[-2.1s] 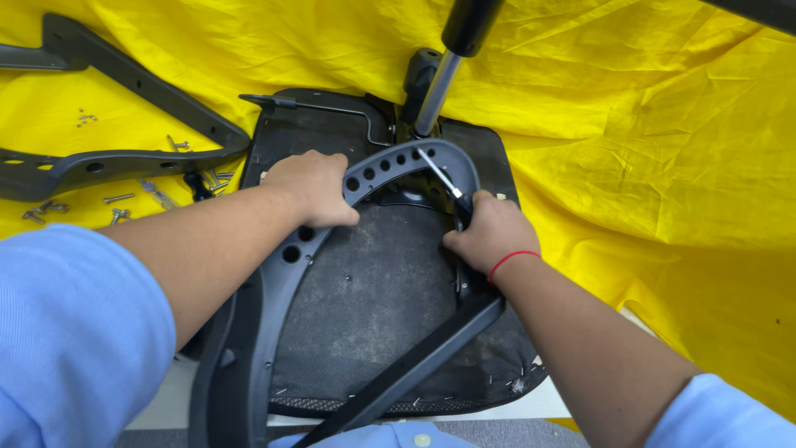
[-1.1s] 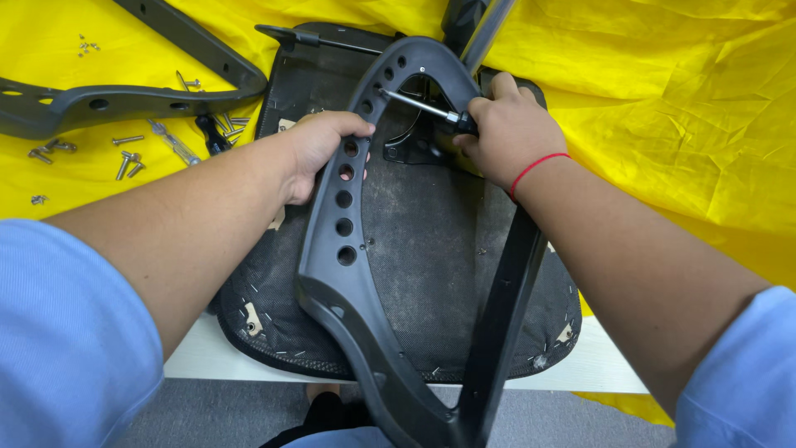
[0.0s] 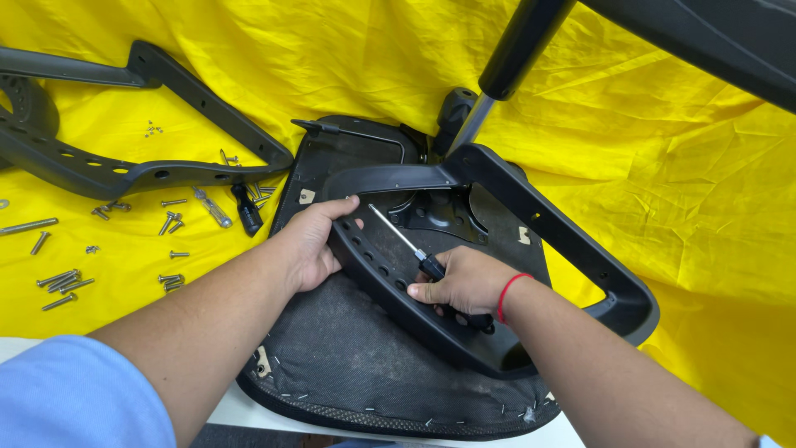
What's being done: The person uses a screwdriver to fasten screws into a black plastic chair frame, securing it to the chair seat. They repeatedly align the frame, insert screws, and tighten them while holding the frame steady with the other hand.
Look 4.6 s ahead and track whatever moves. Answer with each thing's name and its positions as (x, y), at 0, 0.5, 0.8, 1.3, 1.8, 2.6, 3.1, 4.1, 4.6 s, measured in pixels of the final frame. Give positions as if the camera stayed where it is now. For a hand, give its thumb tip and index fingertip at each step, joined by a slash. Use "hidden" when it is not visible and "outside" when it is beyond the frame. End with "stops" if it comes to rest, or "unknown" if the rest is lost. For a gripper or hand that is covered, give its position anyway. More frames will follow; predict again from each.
black plastic armrest frame: (417, 317) (412, 333) (406, 337) (404, 336) (403, 338) (405, 338) (403, 334) stops
black-handled screwdriver: (429, 264) (430, 285) (430, 291) (425, 240) (427, 214) (395, 204) (380, 196) (368, 191) (375, 200)
left hand: (352, 198)/(356, 211) (341, 194)/(347, 219) (340, 207)/(345, 221) (339, 218)/(340, 228) (342, 201)/(344, 229) (343, 199)/(345, 231) (345, 197)/(349, 225) stops
right hand: (408, 296)/(420, 299) (411, 319)/(418, 313) (412, 323)/(419, 317) (437, 274)/(437, 240) (438, 210)/(448, 178) (401, 206)/(420, 169) (380, 199)/(382, 183) (372, 210)/(380, 156) (360, 204)/(399, 190)

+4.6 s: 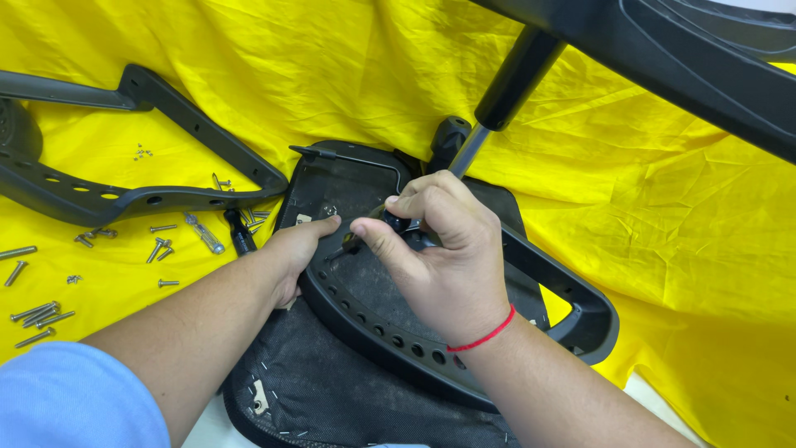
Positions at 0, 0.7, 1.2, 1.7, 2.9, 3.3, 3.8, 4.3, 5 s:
right hand: (358, 232)/(397, 218) (374, 235)/(390, 210) (382, 234)/(389, 203) (383, 234)/(391, 192) (356, 233)/(376, 199) (371, 244)/(355, 212) (390, 212)/(388, 173) (375, 210)/(390, 204) (358, 239)/(386, 201)

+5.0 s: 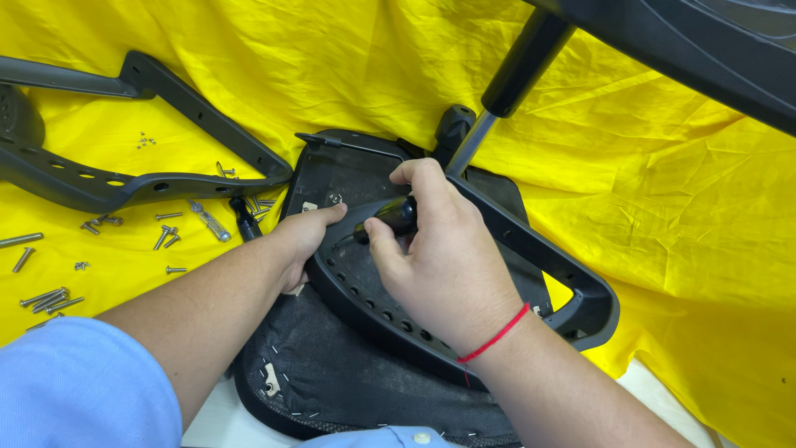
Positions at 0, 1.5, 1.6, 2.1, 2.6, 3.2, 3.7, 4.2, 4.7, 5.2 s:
black-handled screwdriver: (381, 224) (395, 226) (399, 225) (412, 226) (482, 230) (424, 267) (402, 266) (402, 273) (400, 273) (408, 274)
left hand: (343, 205)/(353, 231) (340, 210)/(344, 239) (337, 209)/(341, 238) (345, 222)/(325, 225) (361, 225)/(377, 211) (328, 248)/(339, 247) (326, 253)/(332, 254) (333, 188)/(323, 188) (322, 195)/(323, 201) (352, 217)/(349, 235)
right hand: (370, 221)/(397, 183) (396, 212)/(415, 203) (401, 211)/(419, 208) (425, 207)/(435, 216) (521, 209)/(519, 222) (462, 251)/(456, 262) (442, 253)/(429, 267) (441, 255)/(425, 270) (440, 255)/(424, 272) (448, 257)/(438, 273)

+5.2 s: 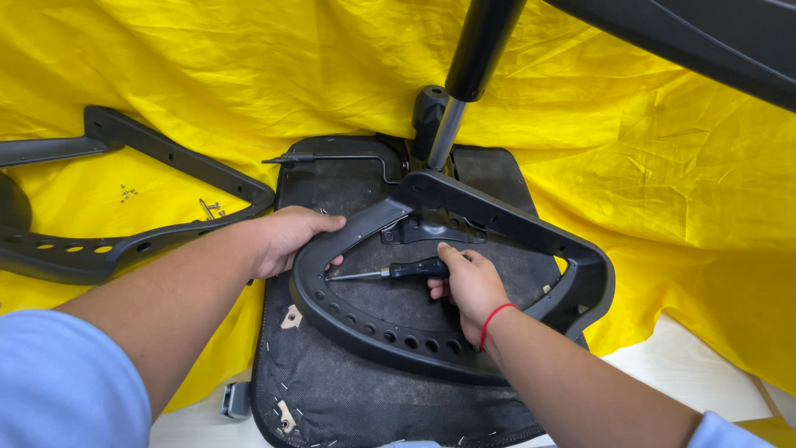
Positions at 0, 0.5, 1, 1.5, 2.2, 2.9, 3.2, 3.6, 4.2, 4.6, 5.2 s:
black plastic armrest frame: (391, 350) (383, 369) (383, 375) (381, 375) (379, 379) (380, 381) (376, 380) (378, 382) (375, 385) (366, 382) (368, 382)
black-handled screwdriver: (405, 269) (430, 226) (390, 208) (388, 207) (353, 207) (344, 206) (345, 204) (348, 204) (346, 207) (351, 202) (342, 208)
left hand: (338, 221)/(341, 239) (326, 261)/(332, 264) (325, 266)/(335, 262) (325, 266)/(331, 255) (323, 269)/(331, 267) (326, 251)/(332, 263) (329, 242)/(333, 257) stops
right hand: (443, 244)/(437, 261) (456, 207)/(475, 200) (404, 189)/(418, 161) (400, 189)/(413, 164) (347, 181)/(347, 142) (349, 175)/(346, 149) (342, 170)/(347, 157) (348, 171)/(352, 158) (351, 172)/(366, 149) (355, 169)/(380, 163) (355, 181)/(357, 160)

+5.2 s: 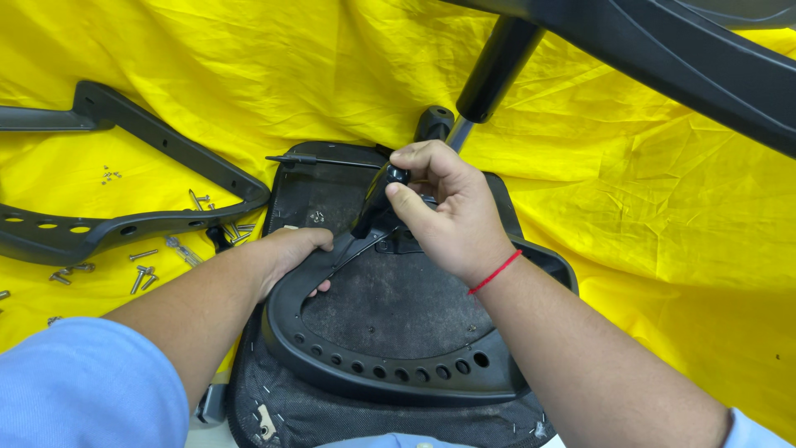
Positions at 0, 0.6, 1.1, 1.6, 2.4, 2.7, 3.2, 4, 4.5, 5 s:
black-handled screwdriver: (372, 212) (372, 211) (383, 210) (374, 210) (371, 214) (370, 215) (365, 213) (358, 212) (368, 214) (398, 191)
right hand: (387, 188)/(391, 168) (372, 190)/(401, 183) (389, 180)/(398, 169) (380, 183)/(385, 165) (371, 183)/(383, 175) (386, 183)/(391, 161) (379, 184)/(379, 165) (366, 198)/(362, 161) (381, 197)/(374, 157) (416, 175)/(423, 130)

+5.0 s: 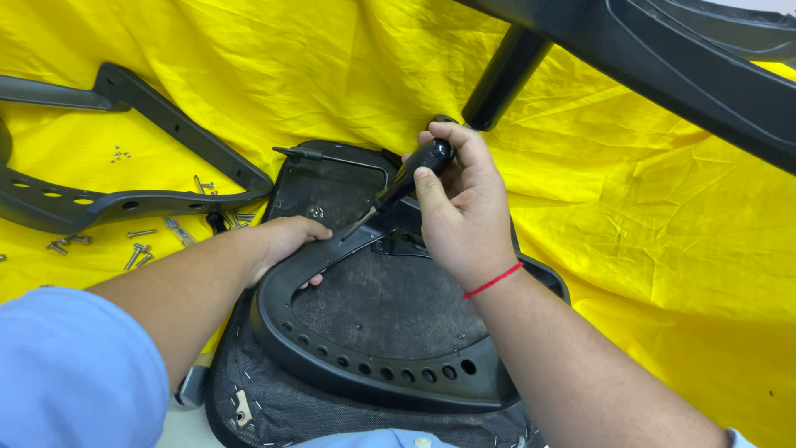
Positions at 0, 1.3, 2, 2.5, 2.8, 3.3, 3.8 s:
black plastic armrest frame: (364, 380) (371, 386) (371, 384) (378, 398) (382, 411) (373, 425) (365, 431)
black-handled screwdriver: (398, 188) (449, 206) (454, 208) (458, 216) (454, 218) (412, 223) (395, 218)
left hand: (332, 233)/(334, 256) (317, 212)/(320, 206) (345, 228)/(324, 225) (354, 250)/(339, 251) (349, 252)/(351, 256) (339, 263)/(348, 251) (335, 267)/(346, 260)
right hand: (417, 174)/(427, 130) (476, 189)/(493, 151) (480, 197)/(495, 158) (483, 203)/(498, 166) (478, 206)/(493, 168) (431, 212)/(444, 176) (416, 204)/(428, 168)

